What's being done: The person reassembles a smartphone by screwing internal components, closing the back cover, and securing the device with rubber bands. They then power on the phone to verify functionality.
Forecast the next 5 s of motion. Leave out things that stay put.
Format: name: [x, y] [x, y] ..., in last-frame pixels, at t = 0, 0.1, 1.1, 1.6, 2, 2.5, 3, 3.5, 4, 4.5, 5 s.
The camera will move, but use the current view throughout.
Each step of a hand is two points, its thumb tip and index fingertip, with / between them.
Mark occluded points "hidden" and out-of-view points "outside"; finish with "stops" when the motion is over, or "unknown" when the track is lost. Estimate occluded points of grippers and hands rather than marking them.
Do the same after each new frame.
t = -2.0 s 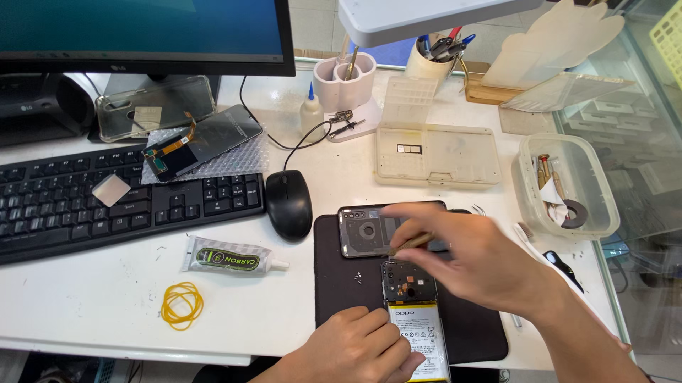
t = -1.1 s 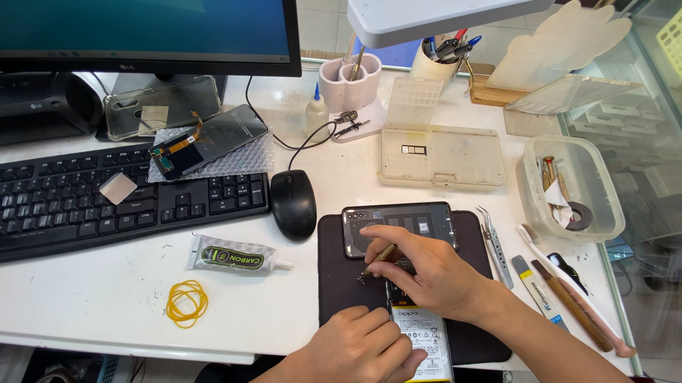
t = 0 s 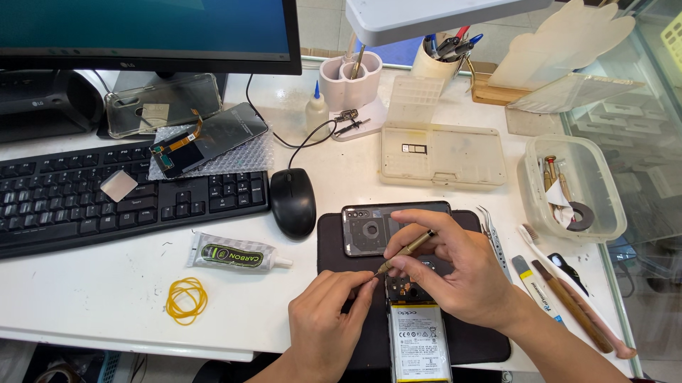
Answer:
brass precision screwdriver: [406, 251] [405, 251] [396, 262] [409, 254] [407, 255] hidden hidden hidden hidden [412, 261] [404, 264]
right hand: [403, 264]/[397, 217] [401, 263]/[396, 218] [392, 275]/[386, 231] [399, 271]/[393, 227] [397, 274]/[390, 229] [394, 285]/[382, 259] [380, 275]/[377, 246] [390, 282]/[378, 260] [389, 284]/[374, 254] [405, 273]/[415, 227] [395, 277]/[402, 229]

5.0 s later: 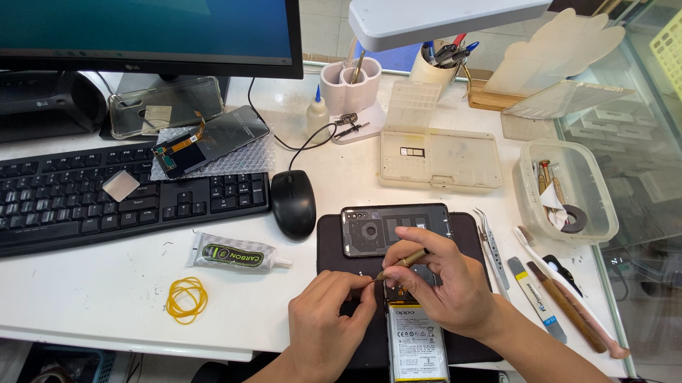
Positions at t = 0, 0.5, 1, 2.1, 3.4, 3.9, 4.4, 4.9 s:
brass precision screwdriver: [404, 263] [405, 261] [437, 255] hidden hidden [453, 257] [409, 273] [409, 271]
right hand: [395, 276]/[402, 228] [395, 273]/[401, 228] [419, 269]/[431, 225] [432, 291]/[411, 274] [409, 285]/[400, 270] [438, 270]/[453, 217] [403, 286]/[412, 236] [403, 285]/[412, 235]

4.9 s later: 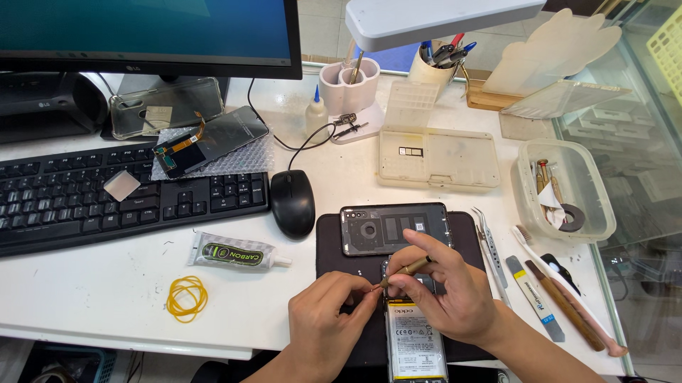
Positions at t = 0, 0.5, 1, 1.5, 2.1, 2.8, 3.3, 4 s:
left hand: [378, 292]/[367, 291] [378, 293]/[367, 290] [378, 293]/[368, 292] [378, 293]/[369, 291] [378, 293]/[372, 290] [384, 298]/[373, 282] [373, 289]/[369, 281] [373, 287]/[370, 275]

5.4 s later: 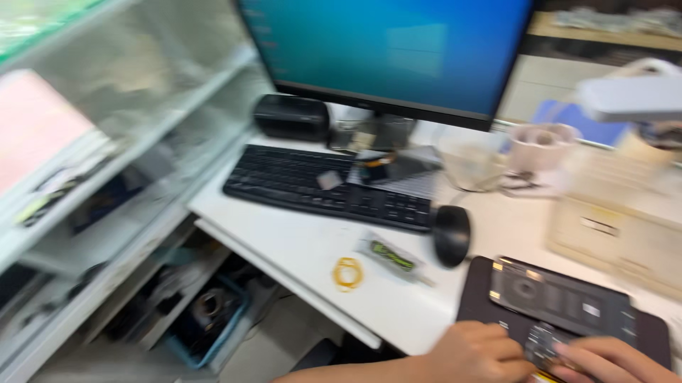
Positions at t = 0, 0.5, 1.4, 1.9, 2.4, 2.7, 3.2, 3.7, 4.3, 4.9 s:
brass precision screwdriver: hidden hidden hidden hidden [664, 363] [566, 337] [607, 352] [602, 355] [594, 356] [625, 358]
left hand: [522, 378]/[517, 366] [508, 381]/[507, 378] outside outside outside outside [544, 375]/[524, 351] [538, 368]/[532, 356] [538, 368]/[534, 361] [539, 369]/[530, 363]
right hand: [553, 358]/[563, 333] [538, 372]/[535, 348] outside/[562, 372] outside [632, 373]/[659, 329] [557, 345]/[566, 307] [598, 360]/[612, 314] [593, 363]/[607, 317] [585, 362]/[595, 319] [621, 363]/[638, 320]

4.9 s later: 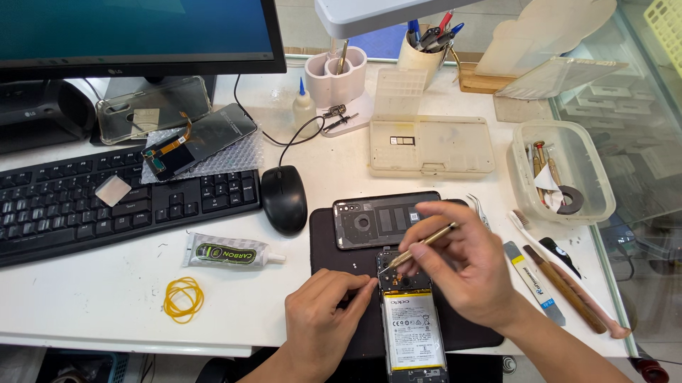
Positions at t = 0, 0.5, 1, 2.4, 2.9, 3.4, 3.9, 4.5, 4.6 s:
brass precision screwdriver: [420, 245] [404, 256] [427, 261] hidden hidden hidden hidden [384, 246] [380, 249]
left hand: [373, 284]/[364, 284] [373, 286]/[365, 286] [386, 297]/[369, 268] [396, 321]/[395, 304] [399, 320]/[394, 300] [398, 320]/[393, 300] [395, 316]/[385, 313] [405, 337]/[389, 328] [404, 338]/[387, 329]
right hand: [419, 250]/[420, 208] [400, 263]/[397, 223] [419, 271]/[429, 230] [404, 293]/[401, 274] [409, 296]/[393, 276] [407, 293]/[403, 278] [406, 295]/[389, 270] [381, 259]/[368, 219] [379, 261]/[365, 222]

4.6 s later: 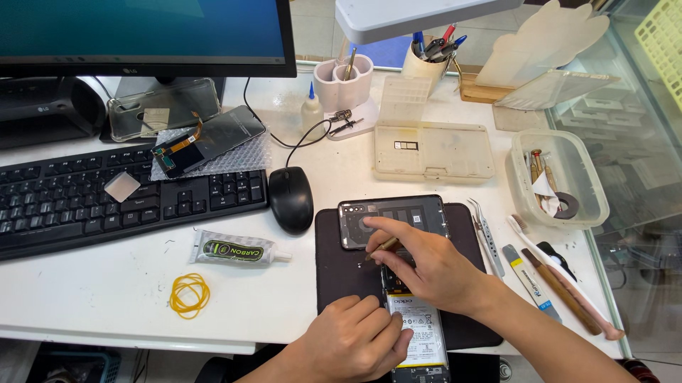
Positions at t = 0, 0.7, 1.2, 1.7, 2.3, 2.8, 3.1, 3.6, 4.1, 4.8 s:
brass precision screwdriver: [384, 247] [411, 243] [414, 249] [410, 250] [407, 250] [401, 261] [449, 278] [442, 278] hidden hidden
left hand: [405, 335]/[389, 326] [377, 280]/[372, 273] [373, 283]/[370, 276] [374, 282]/[369, 277] [375, 284]/[370, 279] [374, 286]/[370, 281] [372, 278]/[370, 271] [374, 279]/[370, 274] [375, 281]/[370, 276] [403, 338]/[402, 323]
right hand: [382, 259]/[370, 220] [412, 247]/[407, 205] [414, 253]/[410, 212] [410, 254]/[405, 214] [406, 255]/[400, 217] [403, 268]/[401, 227] [442, 284]/[455, 253] [437, 288]/[444, 257] [438, 297]/[418, 280] [414, 284]/[414, 276]

